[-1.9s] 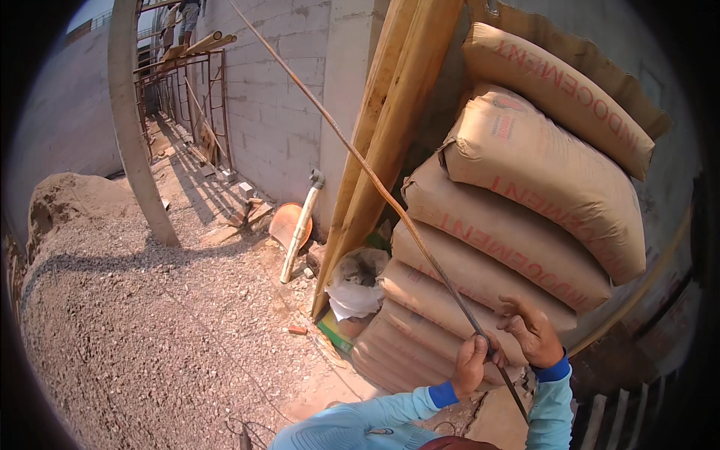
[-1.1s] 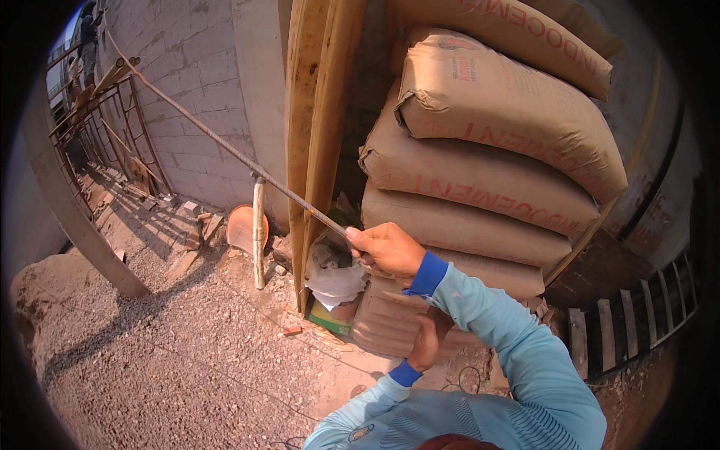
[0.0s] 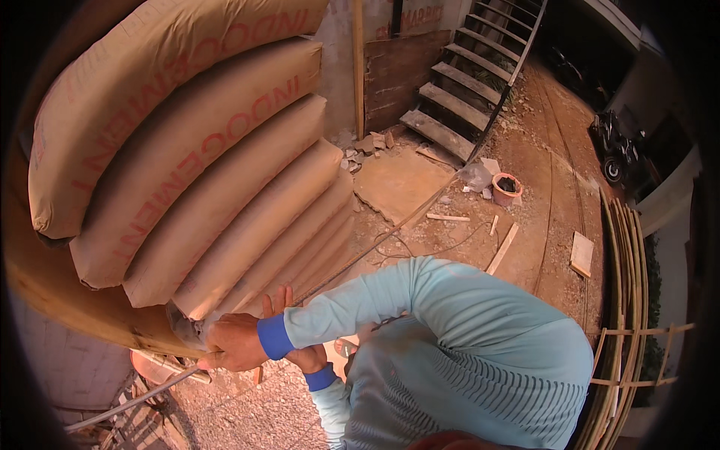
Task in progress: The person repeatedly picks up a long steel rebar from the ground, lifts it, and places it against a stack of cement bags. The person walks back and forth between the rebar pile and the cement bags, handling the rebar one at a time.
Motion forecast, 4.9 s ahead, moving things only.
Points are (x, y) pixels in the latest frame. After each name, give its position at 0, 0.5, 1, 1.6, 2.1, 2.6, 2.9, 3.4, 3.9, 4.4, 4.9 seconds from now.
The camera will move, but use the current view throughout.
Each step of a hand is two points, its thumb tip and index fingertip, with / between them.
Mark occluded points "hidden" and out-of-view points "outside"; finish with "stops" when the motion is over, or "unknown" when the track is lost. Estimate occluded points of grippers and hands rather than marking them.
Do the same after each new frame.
long steel rebar: (326, 281) (206, 387) (130, 339) (109, 374) (119, 374) (129, 351) (129, 331) (128, 349) (101, 352) (129, 376) (135, 359)
left hand: (275, 329)/(270, 303) (212, 383)/(238, 369) (124, 404)/(112, 358) (296, 303)/(314, 262) (246, 321)/(274, 301) (183, 351)/(211, 333) (156, 367)/(153, 327) (242, 315)/(254, 283) (278, 287)/(283, 257) (257, 313)/(283, 302) (158, 376)/(180, 357)
right hand: (209, 363)/(231, 357) (347, 299)/(318, 280) (316, 273)/(340, 256) (230, 318)/(263, 318) (162, 342)/(179, 345) (366, 237)/(363, 241) (323, 254)/(340, 255) (321, 268)/(341, 266) (215, 299)/(240, 302) (232, 315)/(218, 301) (372, 255)/(373, 251)

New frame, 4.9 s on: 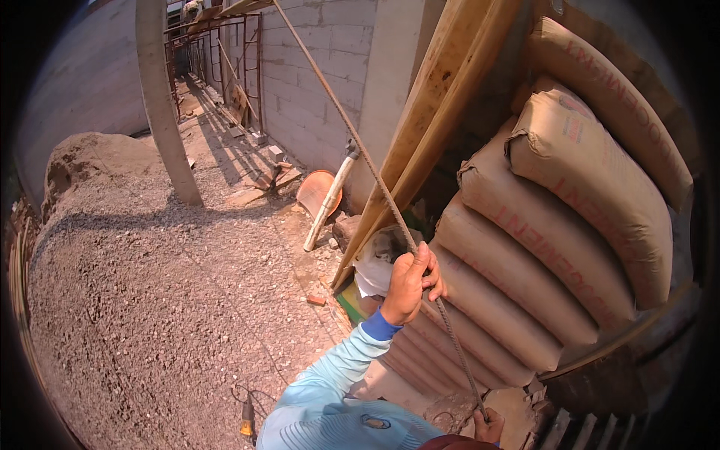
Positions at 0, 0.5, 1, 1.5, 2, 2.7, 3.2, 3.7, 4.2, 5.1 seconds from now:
long steel rebar: (391, 202) (396, 178) (383, 211) (381, 210) (365, 204) (360, 217) (378, 215) (374, 216) (382, 225) (402, 221)
left hand: (419, 242)/(434, 266) (424, 346)/(455, 357) (447, 361)/(451, 380) (408, 277)/(427, 301) (388, 343)/(431, 338) (388, 321)/(406, 352) (368, 244)/(409, 254) (447, 413)/(457, 402) (439, 370)/(439, 384) (445, 357)/(464, 359)
right hand: (475, 412)/(475, 412) (435, 304)/(441, 330) (439, 329)/(430, 321) (456, 403)/(452, 407) (396, 308)/(400, 327) (447, 400)/(441, 387) (430, 400)/(427, 411) (422, 337)/(424, 359) (450, 377)/(433, 375) (452, 386)/(450, 400)

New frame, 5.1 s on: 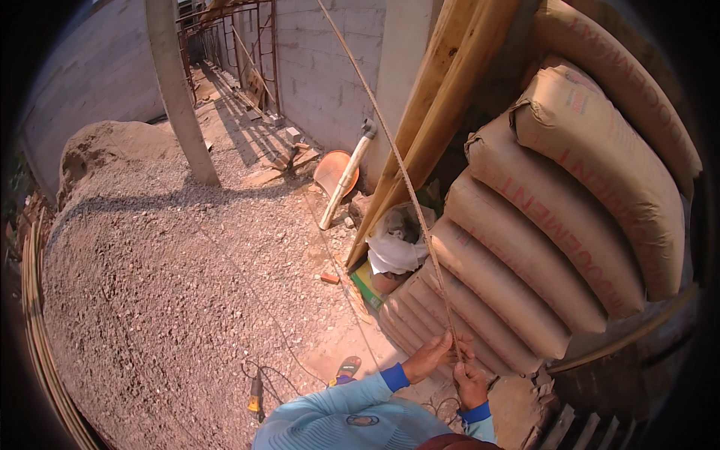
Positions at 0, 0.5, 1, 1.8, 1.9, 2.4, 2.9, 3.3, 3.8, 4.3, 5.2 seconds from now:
long steel rebar: (412, 193) (390, 201) (378, 204) (350, 198) (350, 199) (353, 191) (353, 189) (353, 190) (351, 192) (372, 188) (391, 158)
left hand: (450, 333)/(469, 337) (435, 339)/(444, 355) (421, 338)/(430, 356) (397, 344)/(409, 361) (397, 344)/(408, 360) (401, 340)/(412, 356) (401, 337)/(413, 353) (401, 333)/(412, 350) (401, 333)/(413, 349) (406, 305)/(416, 326) (429, 269)/(448, 275)
right hand: (456, 366)/(453, 381) (440, 370)/(438, 376) (425, 376)/(423, 380) (402, 384)/(404, 378) (402, 384)/(403, 377) (405, 379)/(407, 372) (405, 375)/(407, 366) (405, 372)/(407, 365) (406, 372)/(408, 365) (412, 374)/(411, 365) (439, 321)/(439, 336)

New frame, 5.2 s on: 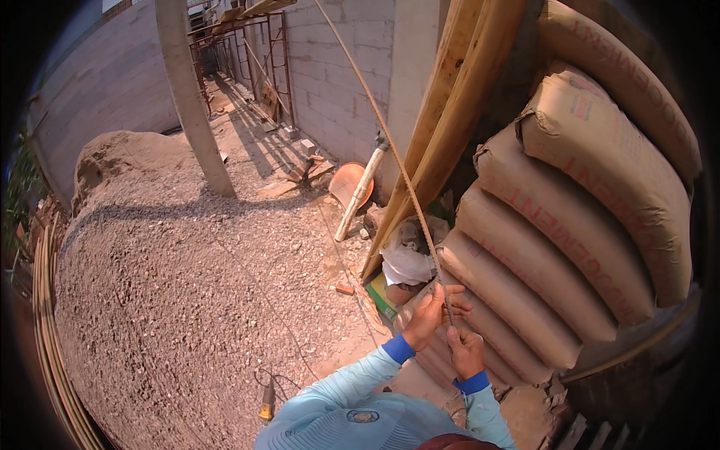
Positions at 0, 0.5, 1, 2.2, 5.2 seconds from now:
long steel rebar: (403, 171) (448, 273) (418, 266) (371, 111) hidden
left hand: (440, 280)/(459, 286) (423, 200)/(433, 218) (364, 126)/(389, 132) (363, 186)/(380, 191) (275, 325)/(283, 321)
right hand: (450, 331)/(449, 346) (493, 368)/(492, 358) (438, 331)/(439, 334) (416, 219)/(414, 237) (280, 57)/(278, 52)

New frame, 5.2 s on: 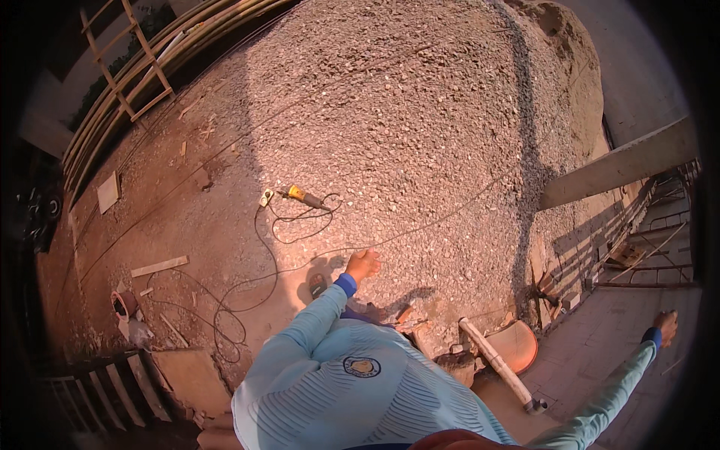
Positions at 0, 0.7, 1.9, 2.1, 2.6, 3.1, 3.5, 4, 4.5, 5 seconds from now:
long steel rebar: (236, 141) (236, 141) (236, 141) (236, 141) (236, 141) (236, 141) (236, 141) (236, 141) (189, 193) (166, 183)
left hand: (371, 247)/(376, 255) (206, 299)/(216, 295) (179, 277)/(181, 282) (151, 261)/(155, 265) (133, 201)/(137, 203) (148, 154)/(150, 158) (147, 144)/(147, 147) (136, 143)/(139, 141) (133, 137)/(134, 135) (140, 156)/(141, 157)
right hand: (668, 314)/(672, 311) (319, 240)/(322, 238) (224, 206)/(228, 201) (243, 222)/(249, 217) (187, 194)/(191, 194) (190, 200)/(191, 207) (149, 220)/(152, 224) (159, 194)/(160, 200) (174, 194)/(175, 203) (139, 191)/(139, 195)

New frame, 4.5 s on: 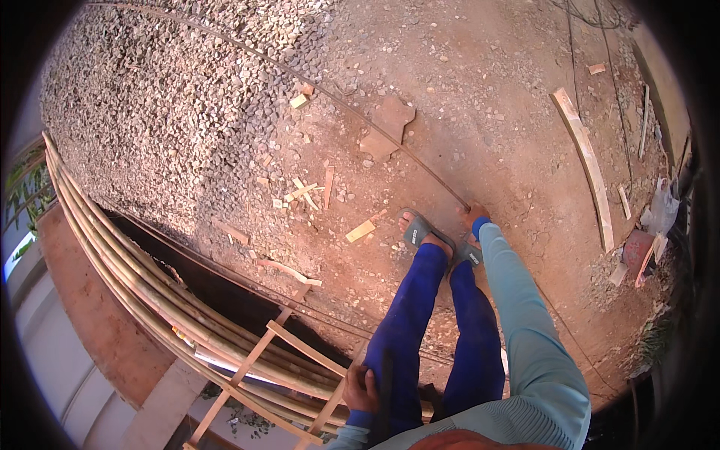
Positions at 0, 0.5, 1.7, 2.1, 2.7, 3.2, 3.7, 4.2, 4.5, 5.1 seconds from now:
long steel rebar: (439, 180) outside hidden hidden hidden hidden hidden hidden hidden hidden
left hand: (370, 371)/(364, 369) (409, 327)/(411, 324) unknown
right hand: (456, 211)/(469, 205) (504, 279)/(508, 278) unknown

